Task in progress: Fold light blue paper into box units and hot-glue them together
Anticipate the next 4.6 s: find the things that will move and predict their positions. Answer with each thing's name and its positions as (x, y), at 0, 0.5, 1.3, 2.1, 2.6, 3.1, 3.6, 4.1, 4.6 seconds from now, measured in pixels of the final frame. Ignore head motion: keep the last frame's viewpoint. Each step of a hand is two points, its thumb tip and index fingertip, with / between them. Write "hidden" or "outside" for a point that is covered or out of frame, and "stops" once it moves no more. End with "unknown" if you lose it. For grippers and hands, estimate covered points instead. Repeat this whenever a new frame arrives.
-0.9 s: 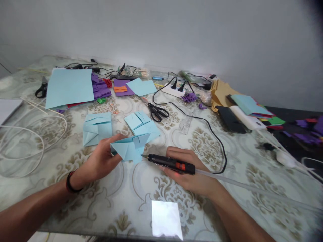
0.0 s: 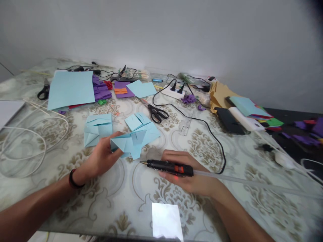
black hot glue gun: (171, 167) (170, 143) (166, 142) stops
light blue folded paper unit with tabs: (130, 144) (128, 142) (133, 148) (136, 155) (138, 159) (140, 157) (136, 174) (134, 175) (131, 177)
left hand: (125, 146)/(125, 151) (127, 143)/(117, 152) (130, 153)/(127, 158) (137, 160)/(135, 162) (138, 160)/(124, 167) (133, 156)/(137, 148) (140, 171)/(138, 176) (140, 170)/(138, 174) (141, 169)/(132, 176)
right hand: (160, 172)/(171, 176) (173, 150)/(169, 145) (136, 176)/(140, 164) unknown

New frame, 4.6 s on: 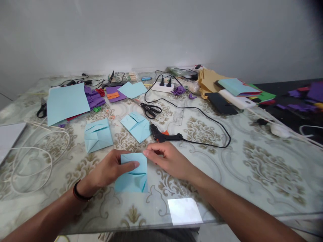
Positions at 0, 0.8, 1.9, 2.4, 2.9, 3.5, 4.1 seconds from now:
light blue folded paper unit with tabs: (132, 172) (133, 169) (136, 171) (136, 172) (136, 169) (136, 159) (136, 164)
left hand: (140, 163)/(134, 171) (139, 159)/(130, 167) (142, 169)/(139, 175) (142, 168)/(139, 174) (140, 167)/(136, 173) (135, 153)/(134, 151) (137, 162)/(134, 145)
right hand: (142, 151)/(152, 163) (138, 163)/(152, 166) unknown

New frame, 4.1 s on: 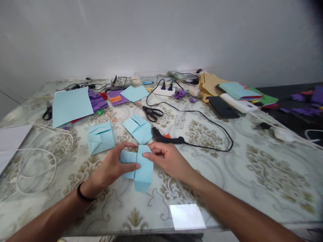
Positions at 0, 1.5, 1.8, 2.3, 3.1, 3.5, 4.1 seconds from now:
black hot glue gun: (163, 138) (163, 138) (163, 138) (163, 138) (162, 141) (169, 136) (177, 130)
light blue folded paper unit with tabs: (138, 166) (138, 175) (140, 179) (139, 178) (137, 169) (138, 170) (137, 165)
left hand: (140, 165)/(136, 148) (138, 158)/(132, 168) (140, 163)/(130, 171) (139, 164)/(129, 171) (135, 154)/(125, 163) (137, 156)/(127, 166) (133, 150)/(125, 161)
right hand: (141, 154)/(149, 158) (142, 157)/(147, 165) (142, 158)/(142, 163) (142, 158)/(142, 162) (176, 144)/(164, 136) (170, 141)/(170, 139) (171, 134)/(174, 140)

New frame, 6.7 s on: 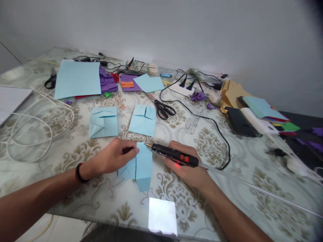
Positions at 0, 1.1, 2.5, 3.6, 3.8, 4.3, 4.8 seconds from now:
black hot glue gun: (176, 155) (179, 153) (170, 159) (169, 160) (169, 159) stops
light blue folded paper unit with tabs: (137, 165) (135, 156) (138, 165) (137, 166) (137, 163) (136, 159) (135, 157)
left hand: (138, 149)/(127, 157) (134, 141)/(124, 150) (138, 148)/(127, 156) (138, 149)/(127, 157) (137, 147)/(127, 155) (135, 144)/(125, 152) (135, 142)/(126, 151)
right hand: (163, 156)/(176, 163) (167, 154)/(180, 161) (159, 157)/(168, 165) (158, 156)/(170, 166) (159, 157)/(171, 167) (160, 157)/(172, 165) (162, 157)/(170, 164)

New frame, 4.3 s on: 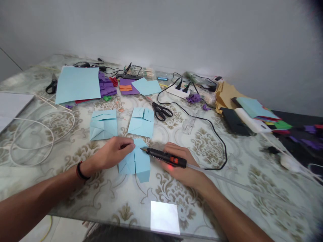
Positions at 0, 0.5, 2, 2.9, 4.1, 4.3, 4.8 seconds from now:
black hot glue gun: (168, 158) (167, 157) (168, 158) (176, 150) (172, 143) (175, 142) (175, 142)
light blue folded paper unit with tabs: (135, 160) (135, 158) (135, 159) (136, 156) (140, 163) (143, 168) (147, 170)
left hand: (134, 145)/(125, 153) (134, 143)/(125, 152) (134, 143)/(126, 152) (134, 141)/(124, 149) (137, 145)/(126, 153) (139, 149)/(130, 159) (141, 165)/(149, 149)
right hand: (159, 157)/(170, 165) (160, 157)/(168, 163) (160, 157)/(171, 164) (164, 151)/(171, 156) (175, 149)/(168, 141) (157, 161)/(153, 154) (162, 160)/(159, 152)

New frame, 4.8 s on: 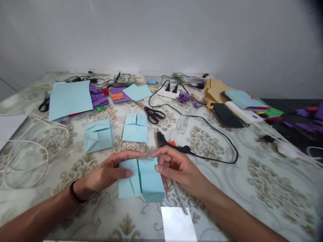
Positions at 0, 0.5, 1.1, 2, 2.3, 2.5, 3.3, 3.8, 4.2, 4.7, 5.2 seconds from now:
light blue folded paper unit with tabs: (141, 178) (142, 180) (141, 185) (140, 196) (140, 191) (140, 191) (145, 190) (146, 190) (147, 191) (139, 163) (135, 165)
left hand: (135, 173)/(143, 156) (134, 169)/(142, 160) (140, 173)/(144, 165) (142, 184)/(130, 189) (142, 176)/(130, 187) (142, 174)/(133, 187) (143, 174)/(135, 189) (143, 180)/(130, 191) (142, 178)/(130, 190) (133, 155)/(121, 166) (136, 161)/(130, 166)
right hand: (155, 165)/(152, 158) (158, 166)/(149, 166) (147, 171)/(150, 174) (143, 179)/(152, 188) (144, 177)/(155, 185) (143, 180)/(157, 186) (144, 185)/(153, 193) (144, 190)/(153, 193) (144, 185)/(154, 189) (150, 165)/(148, 157) (151, 162)/(150, 157)

